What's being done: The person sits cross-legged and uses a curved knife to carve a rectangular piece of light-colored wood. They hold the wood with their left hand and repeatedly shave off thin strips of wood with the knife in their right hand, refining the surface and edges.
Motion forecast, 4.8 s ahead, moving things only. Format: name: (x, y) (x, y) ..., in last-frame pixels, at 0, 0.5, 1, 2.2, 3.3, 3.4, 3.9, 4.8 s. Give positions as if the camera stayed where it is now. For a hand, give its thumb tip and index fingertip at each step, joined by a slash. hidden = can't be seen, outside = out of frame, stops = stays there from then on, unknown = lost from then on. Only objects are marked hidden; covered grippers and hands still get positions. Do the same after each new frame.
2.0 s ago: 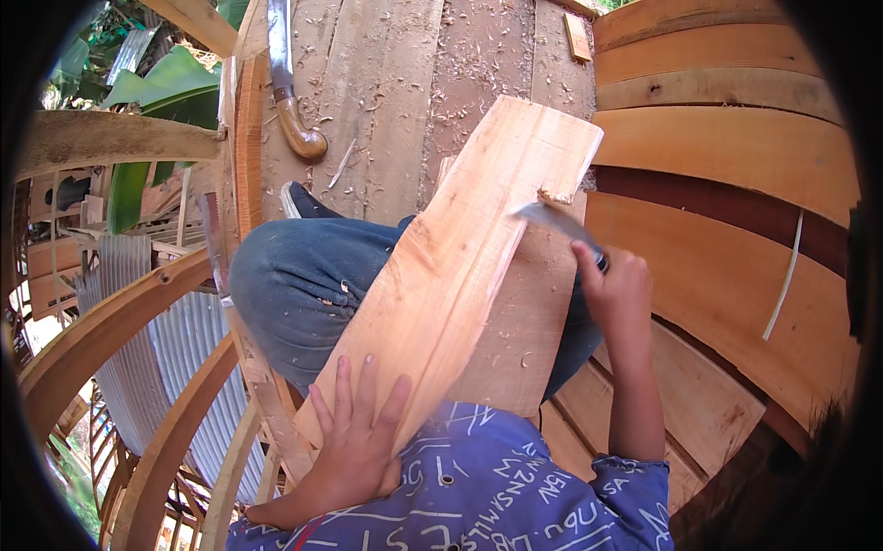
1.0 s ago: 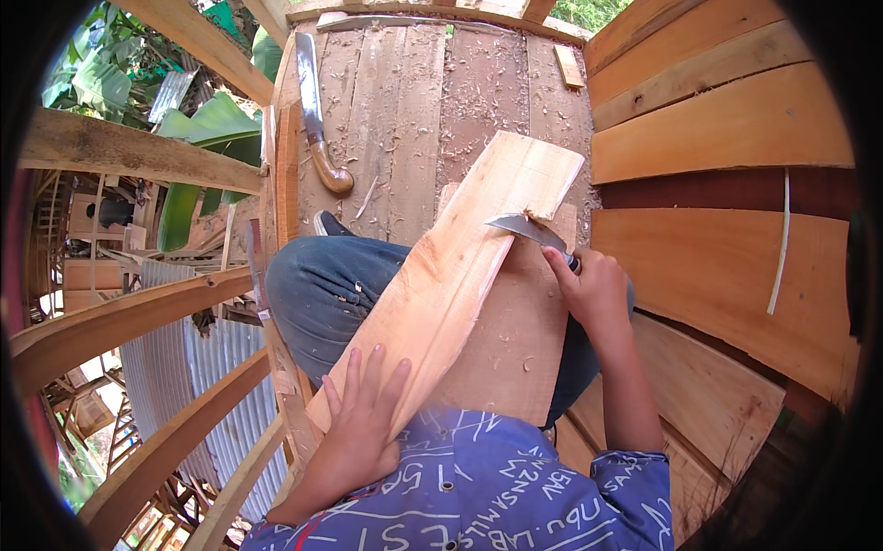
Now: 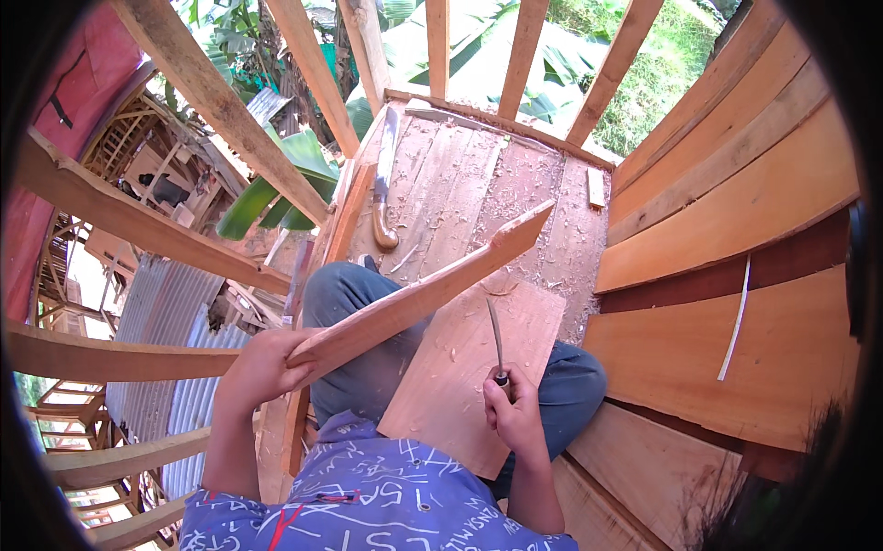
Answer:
notched light wooden plank: (428, 293) (434, 301) (444, 312) (455, 316) (440, 315) (440, 316) (425, 314) (502, 324)
curved carving knife: (497, 342) (511, 299) (521, 299) (519, 316) (511, 312) (510, 311) (485, 333) (546, 353)
left hand: (309, 372)/(323, 336) (316, 374)/(329, 346) (324, 385)/(340, 363) (318, 397)/(339, 368) (319, 389)/(339, 357) (320, 387)/(340, 357) (327, 382)/(342, 351) (439, 420)/(445, 381)
right hand: (487, 377)/(486, 383) (515, 339)/(498, 332) (520, 345)/(525, 333) (496, 371)/(506, 351) (496, 353)/(511, 336) (485, 363)/(500, 347) (475, 374)/(481, 378) (504, 390)/(506, 381)

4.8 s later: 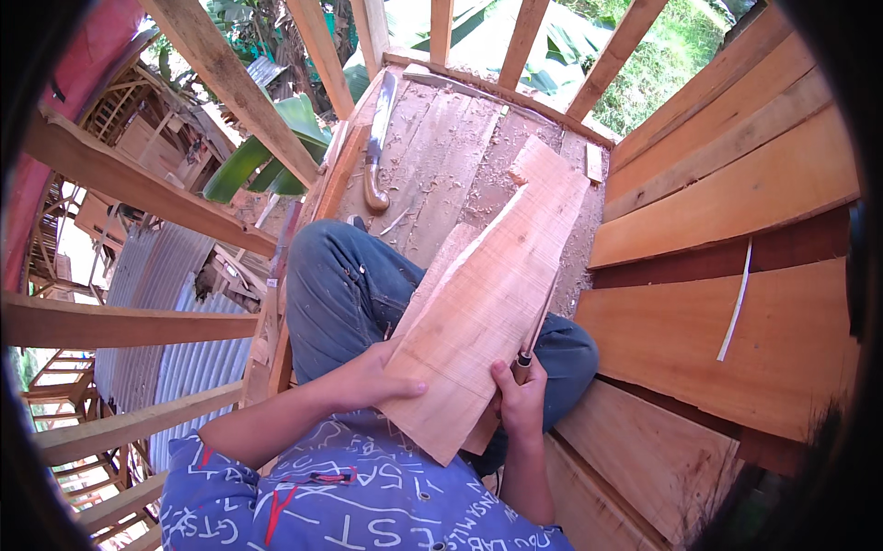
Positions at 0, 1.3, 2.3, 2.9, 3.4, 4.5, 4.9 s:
notched light wooden plank: (494, 289) (495, 311) (487, 303) (469, 299) (490, 317) (472, 324) (470, 324)
curved carving knife: (538, 324) (460, 350) (480, 330) (505, 316) (569, 274) (522, 355) (475, 397)
left hand: (425, 388)/(432, 348) (425, 400)/(423, 361) (411, 409)/(409, 373) (405, 409)/(402, 366) (391, 430)/(393, 393) (377, 399)/(411, 359) (375, 403)/(404, 355)
right hand: (493, 360)/(496, 351) (469, 355)/(494, 383) (476, 339)/(515, 358) (501, 330)/(523, 361) (550, 296)/(557, 341) (508, 370)/(513, 390) (487, 411)/(498, 422)

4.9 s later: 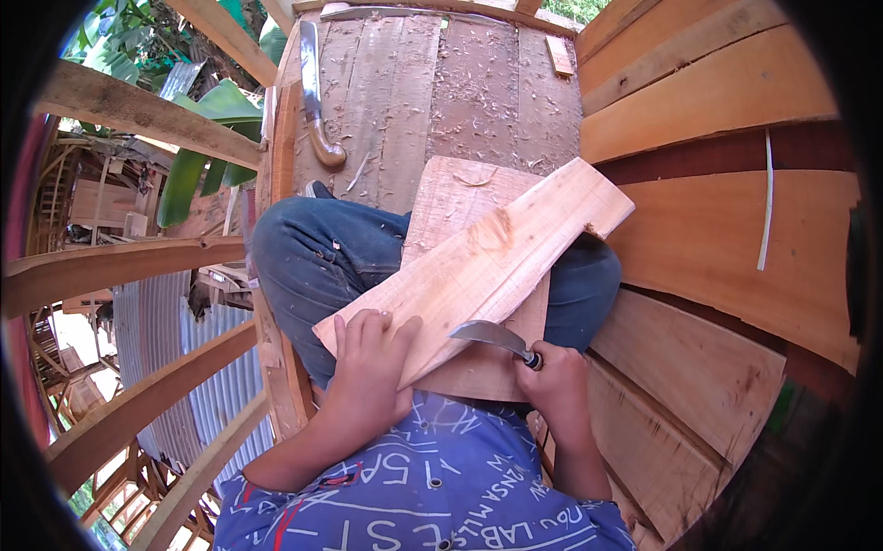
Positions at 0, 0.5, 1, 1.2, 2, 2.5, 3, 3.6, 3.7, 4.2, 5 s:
notched light wooden plank: (476, 266) (472, 264) (459, 259) (469, 274) (466, 220) (400, 212) (450, 239) (453, 223) (449, 222) (445, 225) (448, 239)
curved carving knife: (501, 339) (583, 289) (547, 293) (615, 261) (579, 194) (555, 157) (584, 159) (508, 283) (499, 286) (506, 282) (529, 258)
wide rectangular wooden board: (462, 200) (462, 200) (462, 200) (462, 200) (481, 291) (468, 288) (486, 308) stops
left hand: (400, 383)/(413, 323) (403, 381)/(405, 322) (405, 380)/(408, 319) (395, 383)/(401, 325) (319, 386)/(348, 310) (307, 366)/(334, 286) (398, 369)/(422, 293) (405, 345)/(405, 270) (405, 345)/(402, 271) (408, 349)/(404, 287) (411, 364)/(401, 301)
right hand: (518, 352)/(531, 358) (590, 325)/(596, 329) (580, 318)/(591, 322) (607, 291)/(619, 310) (552, 164)/(545, 173) (533, 179)/(531, 187) (567, 179)/(553, 187) (509, 298)/(528, 316) (504, 301)/(527, 320) (507, 295)/(546, 310) (537, 272)/(567, 298)

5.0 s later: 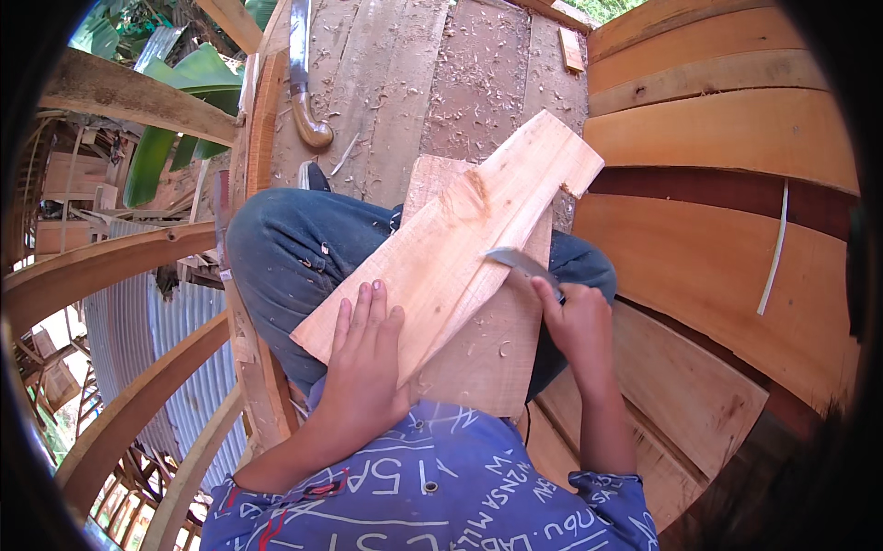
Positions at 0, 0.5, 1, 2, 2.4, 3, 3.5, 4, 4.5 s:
notched light wooden plank: (451, 244) (450, 238) (457, 234) (373, 210) (363, 305) (391, 277) (490, 203) (498, 197) (498, 198)
curved carving knife: (528, 266) (522, 271) (605, 212) (597, 180) (678, 215) (568, 146) (602, 161) (463, 249) (463, 228)
wide rectangular wooden board: (487, 328) (487, 328) (487, 328) (460, 299) (477, 400) (462, 309) (425, 199) stops
left hand: (405, 376)/(398, 311) (398, 374)/(396, 310) (362, 378)/(377, 305) (291, 352)/(279, 266) (290, 443)/(241, 332) (293, 476)/(223, 368) (387, 352)/(375, 253) (427, 331)/(413, 262) (427, 331)/(414, 258)
right hand: (538, 283)/(563, 308) (534, 279)/(560, 308) (591, 221)/(582, 253) (560, 192)/(555, 193) (624, 240)/(619, 233) (545, 188)/(538, 182) (582, 181)/(565, 177) (476, 269)/(488, 283) (474, 246)/(498, 258)

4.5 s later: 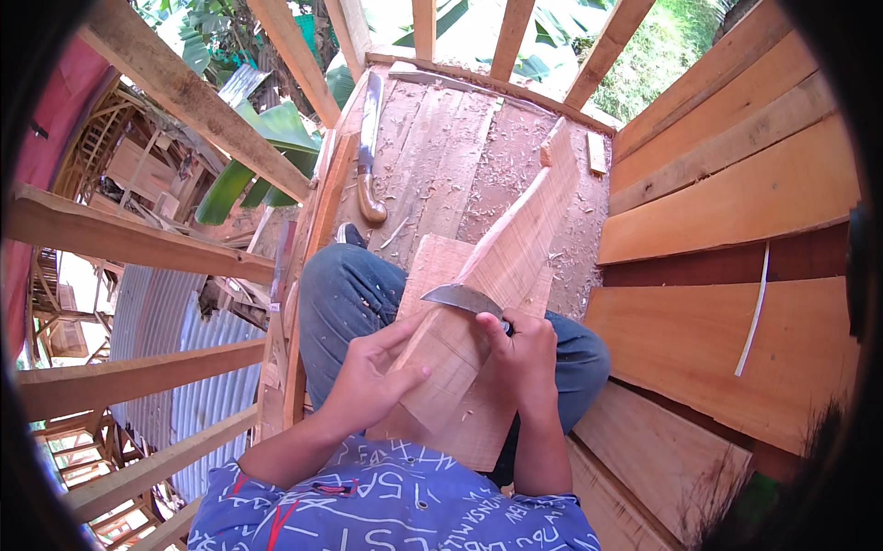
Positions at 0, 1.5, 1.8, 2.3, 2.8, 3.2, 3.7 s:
notched light wooden plank: (497, 275) (491, 295) (494, 295) (492, 295) (505, 308) (485, 313) (435, 270)
curved carving knife: (473, 300) (452, 332) (446, 334) (451, 333) (470, 314) (544, 330) (569, 319)
left hand: (427, 369)/(429, 314) (404, 386)/(403, 341) (410, 383)/(407, 340) (413, 379)/(411, 338) (422, 383)/(423, 344) (397, 368)/(402, 326) (389, 386)/(408, 350)
right hand: (478, 313)/(501, 330) (469, 344)/(490, 362) (473, 339)/(491, 358) (471, 341)/(492, 360) (483, 331)/(502, 354) (526, 347)/(528, 365) (539, 345)/(543, 358)

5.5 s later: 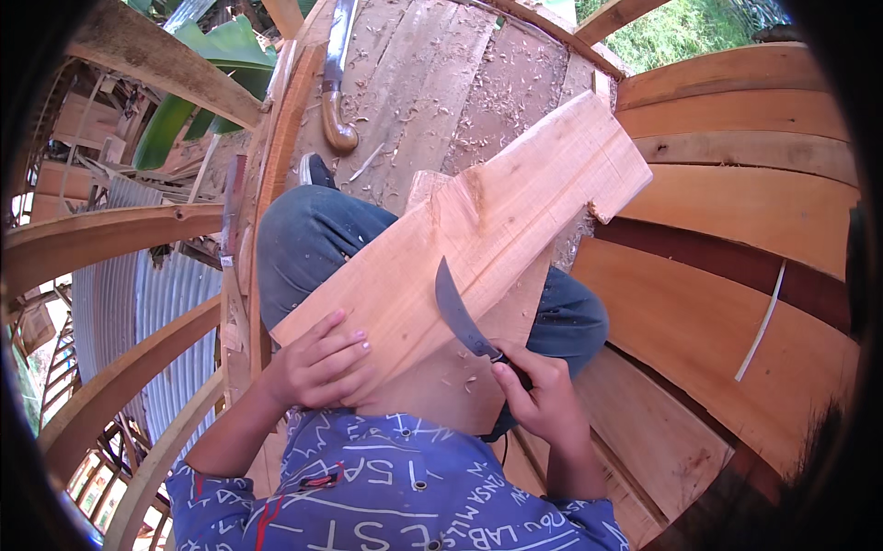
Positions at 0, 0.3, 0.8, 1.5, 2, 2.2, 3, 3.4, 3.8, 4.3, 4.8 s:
notched light wooden plank: (462, 255) (459, 255) (459, 249) (447, 247) (455, 242) (456, 242) (444, 235) (444, 234) (452, 240) (445, 236) (444, 236)
curved carving knife: (461, 320) (453, 334) (501, 330) (498, 310) (567, 287) (497, 310) (513, 281) (508, 282) (476, 313) (506, 269) (529, 240)
left hand: (370, 389)/(368, 369) (372, 391)/(367, 367) (364, 381)/(366, 366) (360, 378)/(365, 361) (348, 374)/(358, 368) (346, 373)/(357, 367) (354, 365)/(368, 358) stops
right hand: (509, 357)/(504, 336) (499, 369)/(496, 347) (515, 352)/(530, 345) (498, 327)/(547, 343) (561, 303)/(588, 334) (499, 327)/(545, 346) (512, 299)/(556, 320) (506, 303)/(546, 322) (496, 313)/(539, 328) (507, 296)/(545, 313) (513, 276)/(548, 293)

